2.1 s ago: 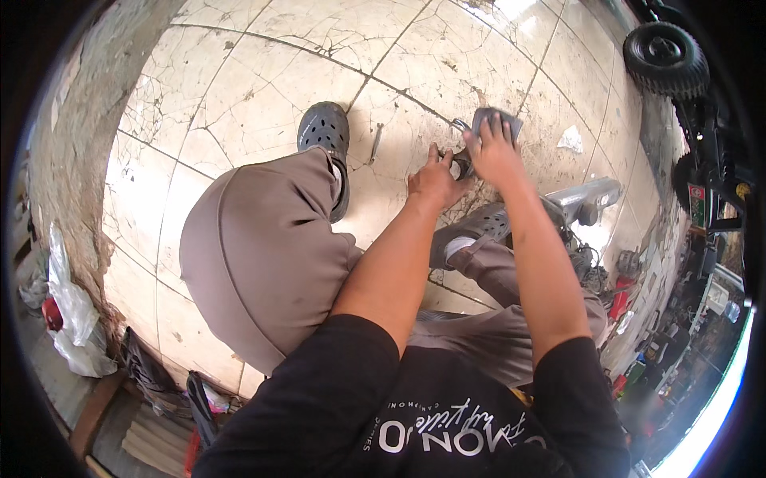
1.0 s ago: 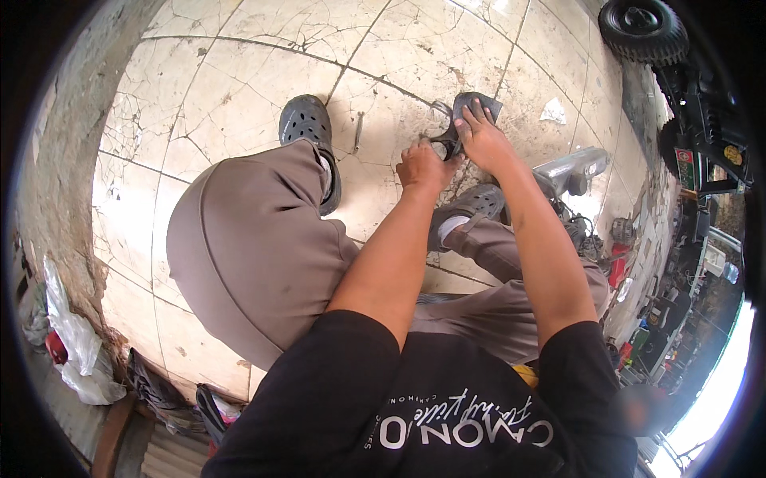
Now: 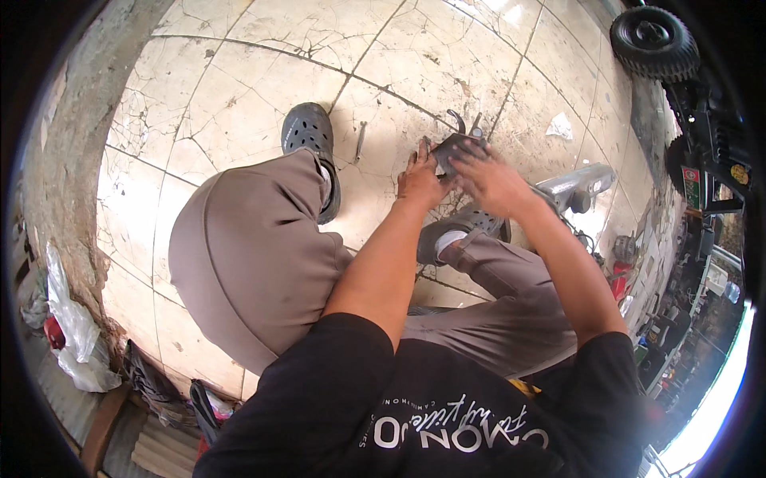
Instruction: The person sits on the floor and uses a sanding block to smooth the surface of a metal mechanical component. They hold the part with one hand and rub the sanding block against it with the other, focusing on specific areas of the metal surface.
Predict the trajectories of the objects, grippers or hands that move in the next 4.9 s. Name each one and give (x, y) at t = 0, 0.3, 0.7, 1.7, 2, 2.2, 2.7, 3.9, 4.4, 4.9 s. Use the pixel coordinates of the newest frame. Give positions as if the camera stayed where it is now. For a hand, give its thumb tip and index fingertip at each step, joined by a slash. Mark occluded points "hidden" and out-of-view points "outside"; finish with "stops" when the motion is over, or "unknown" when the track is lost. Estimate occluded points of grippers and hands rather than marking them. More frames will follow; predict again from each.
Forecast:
dark gray folded sandpaper pad: (456, 151) (460, 146) (479, 124) (478, 146) (470, 142) (488, 145) (487, 137) (510, 133) (537, 139) (515, 161)
metal gear shifter assembly with forks and lever: (460, 161) (459, 161) (458, 157) (463, 153) (460, 156) (469, 157) (471, 156) (479, 157) (482, 158) (474, 158)
left hand: (459, 180)/(433, 144) (456, 182)/(430, 145) (458, 182)/(434, 143) (466, 178)/(433, 139) (459, 178)/(431, 139) (464, 174)/(440, 143) (465, 173)/(453, 165) (472, 178)/(460, 171) (469, 176)/(456, 170) (463, 170)/(451, 167)
right hand: (460, 185)/(455, 157) (462, 179)/(458, 150) (465, 154)/(465, 133) (486, 167)/(472, 140) (478, 170)/(466, 143) (500, 164)/(485, 139) (505, 158)/(480, 142) (524, 150)/(505, 134) (537, 156)/(536, 138) (514, 174)/(513, 159)

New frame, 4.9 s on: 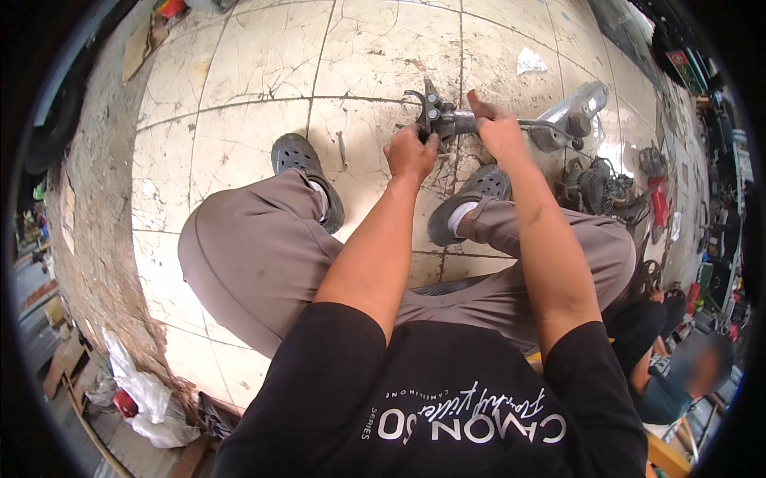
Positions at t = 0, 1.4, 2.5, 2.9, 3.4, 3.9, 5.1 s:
dark gray folded sandpaper pad: (479, 106) (395, 121) (409, 121) (409, 121) (402, 138) (403, 119) (411, 119)
metal gear shifter assembly with forks and lever: (443, 121) (398, 149) (411, 144) (412, 141) (410, 150) (405, 153) (403, 152)
left hand: (437, 136)/(426, 138) (387, 169)/(375, 172) (394, 167)/(394, 168) (395, 166)/(397, 166) (393, 167)/(397, 167) (390, 163)/(387, 165) (391, 175)/(388, 177)
right hand: (481, 118)/(477, 106) (407, 147)/(397, 122) (435, 140)/(399, 121) (429, 139)/(393, 122) (425, 147)/(392, 134) (419, 148)/(390, 131) (413, 154)/(391, 135)

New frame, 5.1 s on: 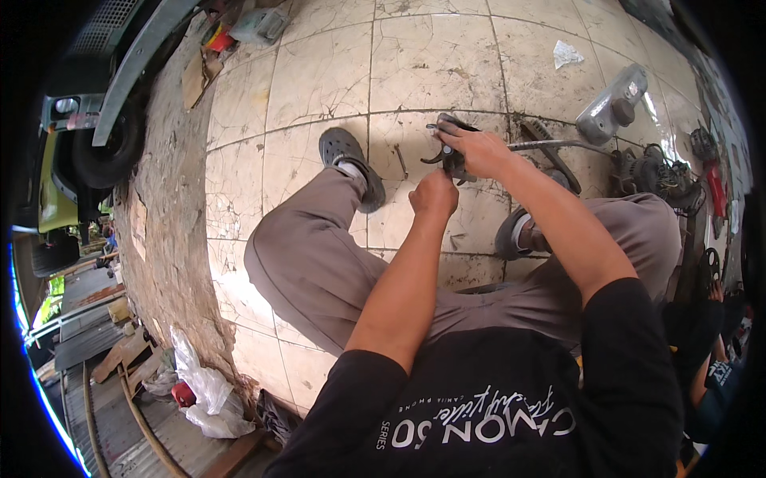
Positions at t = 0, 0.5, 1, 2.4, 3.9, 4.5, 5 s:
dark gray folded sandpaper pad: (456, 125) (445, 131) (489, 102) (460, 110) (479, 135) (476, 133) (477, 127)
metal gear shifter assembly with forks and lever: (455, 158) (452, 156) (468, 148) (462, 147) stops
right hand: (463, 158)/(440, 142) (461, 156)/(438, 146) (492, 118)/(481, 97) (472, 137)/(451, 110) (498, 165)/(465, 135) (482, 161)/(467, 133) (473, 149)/(466, 124)

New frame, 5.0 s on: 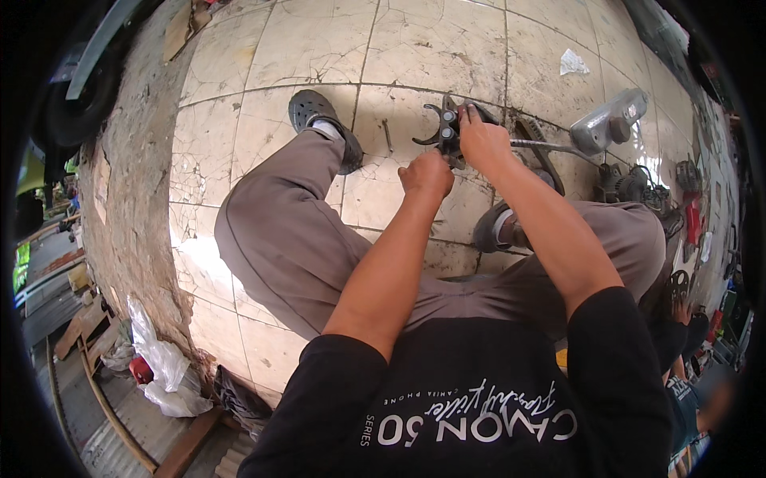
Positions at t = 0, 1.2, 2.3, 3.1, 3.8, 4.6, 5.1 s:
dark gray folded sandpaper pad: (478, 115) (459, 112) (460, 109) (457, 114) (453, 104) (458, 109) (451, 124)
right hand: (470, 136)/(467, 109) (442, 131)/(457, 108) (449, 113)/(458, 113) (441, 125)/(459, 112) (443, 112)/(454, 110) (452, 122)/(458, 113) (448, 137)/(452, 122)

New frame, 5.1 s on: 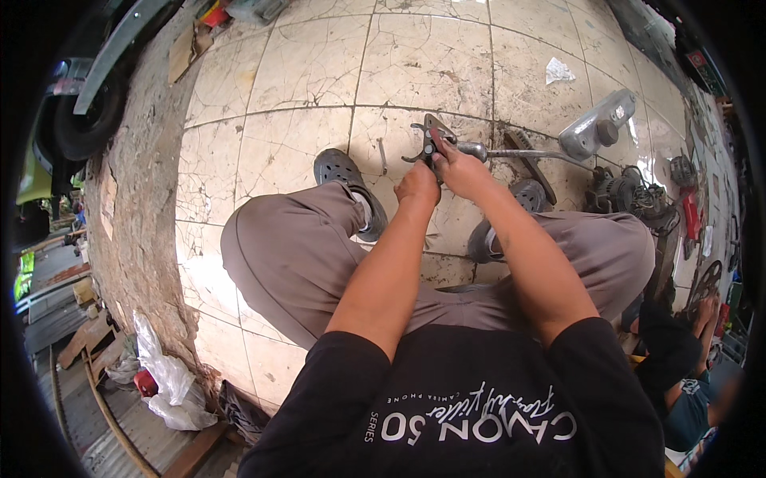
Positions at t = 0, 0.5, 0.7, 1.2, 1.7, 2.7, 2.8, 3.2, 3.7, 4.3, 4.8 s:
dark gray folded sandpaper pad: (439, 141) (482, 133) (468, 134) (459, 137) (459, 125) (459, 129) (460, 132) (447, 125) (445, 134) (437, 144) (438, 144)
left hand: (430, 176)/(425, 170) (436, 179)/(428, 172) (436, 179)/(426, 172) (436, 179)/(424, 173) (437, 179)/(428, 170) (438, 180)/(433, 172) (436, 178)/(434, 173) (431, 181)/(425, 172) (430, 187)/(421, 183) (421, 182)/(407, 151) (415, 169)/(407, 159)
right hand: (437, 154)/(441, 139) (488, 146)/(485, 132) (468, 150)/(461, 130) (475, 159)/(454, 146) (467, 135)/(467, 137) (455, 132)/(466, 133) (455, 134)/(465, 135) (447, 133)/(459, 130) (445, 139)/(456, 136) (437, 149)/(447, 146) (435, 153)/(448, 148)

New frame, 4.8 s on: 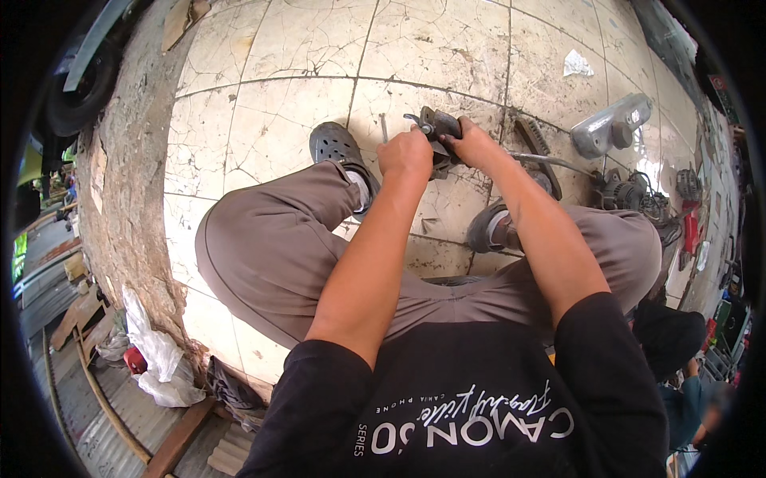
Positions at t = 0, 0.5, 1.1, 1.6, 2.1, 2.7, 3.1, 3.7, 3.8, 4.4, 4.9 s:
dark gray folded sandpaper pad: (446, 125) (487, 116) (456, 118) (455, 120) (454, 126) (461, 120) (458, 126) (448, 121) (446, 123) (449, 125) (452, 126)
left hand: (420, 150)/(412, 140) (436, 159)/(418, 126) (430, 180)/(416, 125) (432, 178)/(418, 127) (433, 180)/(418, 130) (432, 181)/(419, 128) (431, 183)/(417, 129) (426, 178)/(406, 128) (425, 176)/(405, 128) (436, 180)/(415, 133) (437, 188)/(418, 135)
right hand: (443, 135)/(456, 131) (488, 116)/(491, 123) (453, 124)/(462, 128) (454, 133)/(466, 128) (452, 137)/(464, 133) (454, 128)/(462, 138) (454, 132)/(463, 139) (445, 129)/(457, 135) (444, 130)/(455, 133) (450, 137)/(458, 136) (455, 137)/(462, 140)

